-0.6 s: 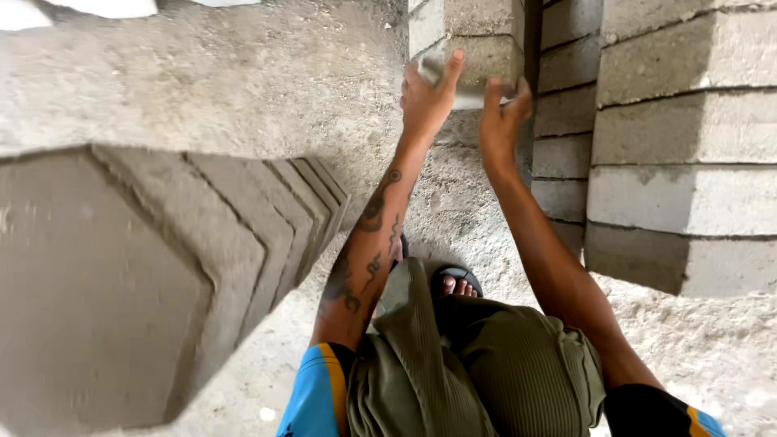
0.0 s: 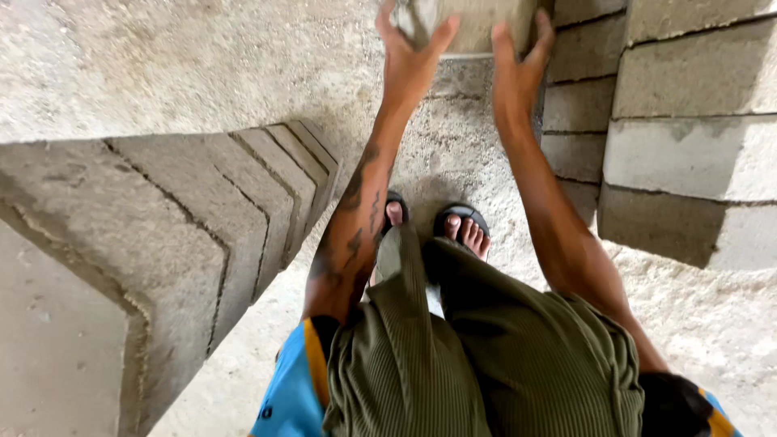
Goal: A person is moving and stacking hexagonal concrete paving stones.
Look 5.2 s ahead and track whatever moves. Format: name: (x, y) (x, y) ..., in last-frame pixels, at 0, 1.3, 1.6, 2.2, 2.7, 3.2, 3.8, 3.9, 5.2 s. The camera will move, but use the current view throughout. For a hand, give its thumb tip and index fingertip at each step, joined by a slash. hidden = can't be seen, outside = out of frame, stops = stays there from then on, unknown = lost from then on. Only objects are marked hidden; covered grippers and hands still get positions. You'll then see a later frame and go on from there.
hexagonal concrete paving stone: (471, 24) (450, 142) (450, 142) (450, 142) (450, 142) hidden hidden hidden hidden
hexagonal concrete paving stone: hidden outside outside outside (469, 14) (454, 126) (455, 136) (456, 132) (458, 162)
left hand: (456, 25)/(387, 1) outside outside outside outside (401, 129)/(396, 100) (397, 123)/(406, 110) (398, 123)/(409, 110) outside
right hand: (503, 32)/(544, 13) outside outside outside (545, 8)/outside (508, 140)/(518, 106) (513, 130)/(511, 107) (513, 128)/(511, 108) outside

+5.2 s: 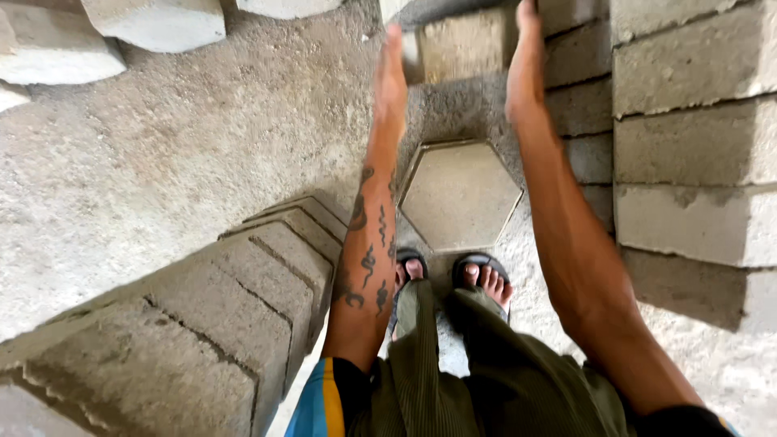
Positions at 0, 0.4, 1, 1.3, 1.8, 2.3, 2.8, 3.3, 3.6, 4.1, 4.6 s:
hexagonal concrete paving stone: (459, 49) (461, 71) (450, 164) (460, 204) (462, 207) (461, 208) (461, 208) (461, 208) (461, 208) (461, 208) hidden
hexagonal concrete paving stone: (447, 8) (447, 8) (447, 8) (447, 8) (447, 8) (447, 8) (447, 8) outside outside (469, 127) (499, 372)
left hand: (398, 37)/(387, 24) (392, 34)/(402, 61) (366, 127)/(368, 94) (398, 215)/(385, 173) (403, 236)/(392, 194) (387, 140)/(389, 107) outside outside outside (396, 7)/(395, 60) (422, 249)/(395, 195)
right hand: (521, 5)/(537, 8) (523, 13)/(525, 23) (525, 124)/(501, 96) (526, 203)/(531, 156) (530, 210)/(525, 161) (493, 132)/(492, 102) outside outside outside (520, 63)/(514, 19) (564, 250)/(579, 200)

